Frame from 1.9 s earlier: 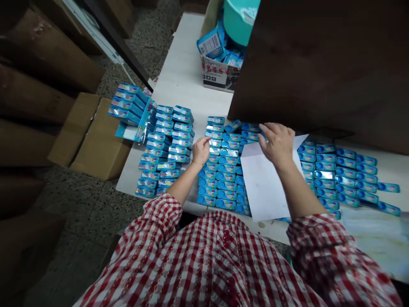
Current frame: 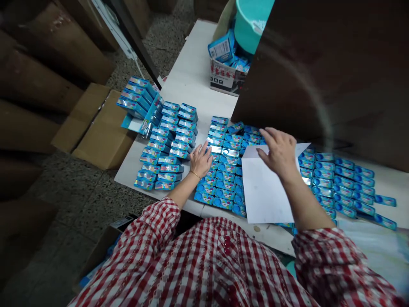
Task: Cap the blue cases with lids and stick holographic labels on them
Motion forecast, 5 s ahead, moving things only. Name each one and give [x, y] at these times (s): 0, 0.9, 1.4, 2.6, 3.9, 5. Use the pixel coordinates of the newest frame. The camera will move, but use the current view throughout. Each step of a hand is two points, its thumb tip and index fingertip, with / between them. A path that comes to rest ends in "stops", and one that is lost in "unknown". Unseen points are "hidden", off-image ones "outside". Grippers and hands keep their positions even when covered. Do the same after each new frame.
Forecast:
white-backed label sheet: [270, 181] [271, 194] [270, 194] [274, 186] [274, 186] [280, 200]
left hand: [212, 157]/[214, 148] [264, 170]/[264, 160] [265, 169]/[264, 160] [196, 155]/[201, 157] [198, 159]/[204, 155] [271, 179]/[274, 169]
right hand: [259, 148]/[257, 133] [281, 167]/[276, 159] [280, 166]/[276, 158] [212, 162]/[214, 163] [213, 162]/[208, 156] [287, 169]/[283, 163]

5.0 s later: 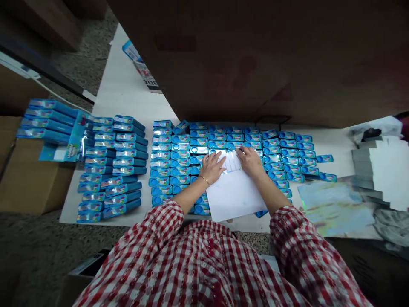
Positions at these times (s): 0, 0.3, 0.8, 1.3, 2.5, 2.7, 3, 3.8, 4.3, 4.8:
holographic label strip: hidden hidden hidden hidden [163, 179] [152, 177] [153, 174] [159, 172] stops
left hand: [224, 169]/[226, 158] [225, 169]/[226, 158] [225, 169]/[226, 158] [224, 169]/[225, 158] [155, 179]/[159, 173] [145, 176]/[144, 169] [146, 173]/[144, 166] [146, 173]/[152, 165] [234, 165]/[232, 160] [235, 162]/[236, 162]
right hand: [238, 155]/[234, 149] [238, 156]/[235, 149] [240, 156]/[238, 149] [239, 156]/[236, 151] [165, 177]/[172, 179] [157, 175]/[162, 178] [159, 172]/[162, 176] [187, 160]/[182, 151] [240, 173]/[234, 168] [248, 161]/[242, 154]

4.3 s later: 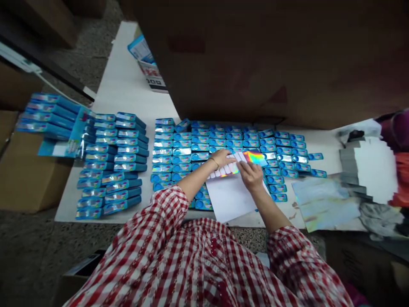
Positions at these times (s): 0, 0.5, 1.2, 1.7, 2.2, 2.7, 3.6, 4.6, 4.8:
white-backed label sheet: [233, 186] [234, 187] [235, 185] [237, 178] [237, 178] [237, 178] [237, 178] [237, 186] [235, 185]
holographic label strip: hidden hidden [246, 167] [178, 177] [144, 183] [153, 178] [161, 177] stops
left hand: [235, 161]/[232, 157] [235, 158]/[236, 158] [228, 152]/[229, 148] [175, 182]/[173, 168] [132, 180]/[140, 176] [146, 178]/[144, 173] [145, 178]/[150, 170] [237, 162]/[239, 162] [236, 163]/[238, 163]
right hand: [240, 169]/[234, 164] [248, 157]/[242, 151] [255, 165]/[254, 167] [185, 178]/[189, 179] [148, 184]/[153, 185] [157, 177]/[161, 179] [179, 173]/[171, 166] [256, 158]/[250, 150] [256, 162]/[249, 156]

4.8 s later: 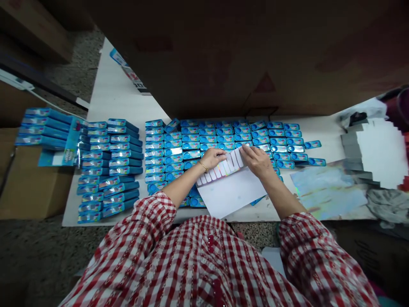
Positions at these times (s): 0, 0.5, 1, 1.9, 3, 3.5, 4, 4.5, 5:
white-backed label sheet: [230, 181] [225, 178] [231, 174] [231, 174] [230, 181] [231, 182] [229, 185] [228, 186] [219, 187]
holographic label strip: hidden [220, 165] [156, 185] [155, 187] hidden hidden hidden hidden [157, 186]
left hand: [226, 158]/[229, 158] [209, 149]/[215, 147] [150, 185]/[151, 176] [150, 188]/[151, 183] [232, 154]/[236, 152] [231, 158]/[238, 155] [238, 158]/[236, 162] [238, 157]/[238, 161] [201, 157]/[211, 153]
right hand: [246, 156]/[239, 150] [232, 166]/[233, 168] [160, 185]/[166, 186] [160, 185]/[162, 182] [248, 159]/[240, 148] [245, 154]/[240, 148] [246, 156]/[240, 154] [247, 165]/[240, 161] [227, 171]/[226, 167]

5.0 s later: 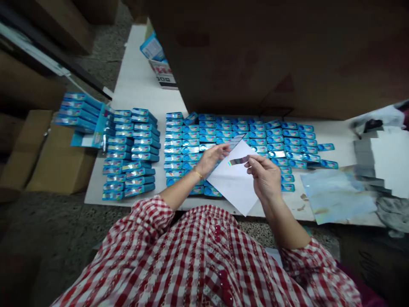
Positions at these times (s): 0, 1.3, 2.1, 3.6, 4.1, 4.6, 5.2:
white-backed label sheet: [235, 177] [226, 174] [226, 174] hidden [287, 273] stops
shiny holographic label sheet: [337, 196] [337, 196] [337, 196] [337, 196] [337, 196] [334, 193] outside
holographic label strip: [239, 160] [169, 182] [173, 181] hidden hidden hidden hidden
left hand: [224, 147]/[231, 145] [164, 182]/[164, 177] [164, 184]/[170, 179] [296, 200]/[290, 187] [308, 204]/[298, 193] [294, 198]/[284, 190] outside/[392, 172]
right hand: [250, 159]/[249, 157] [175, 181]/[177, 179] [180, 190]/[175, 183] unknown

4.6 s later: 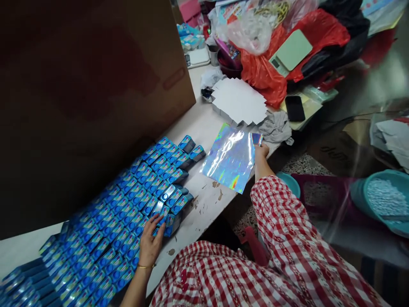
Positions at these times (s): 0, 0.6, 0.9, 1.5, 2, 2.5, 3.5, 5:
shiny holographic label sheet: [231, 157] [222, 190] [179, 212] [153, 213] [142, 223] [131, 240] [130, 231] [130, 231]
left hand: [164, 225]/[163, 219] [176, 180]/[170, 160] [145, 205]/[140, 188] [112, 237]/[115, 233] [97, 249]/[100, 250] [80, 264]/[86, 262] outside outside
right hand: [253, 144]/[255, 144] [249, 166]/[252, 159] [166, 186]/[159, 171] [106, 233]/[119, 227] [96, 256]/[92, 252] [87, 263]/[90, 261] outside outside

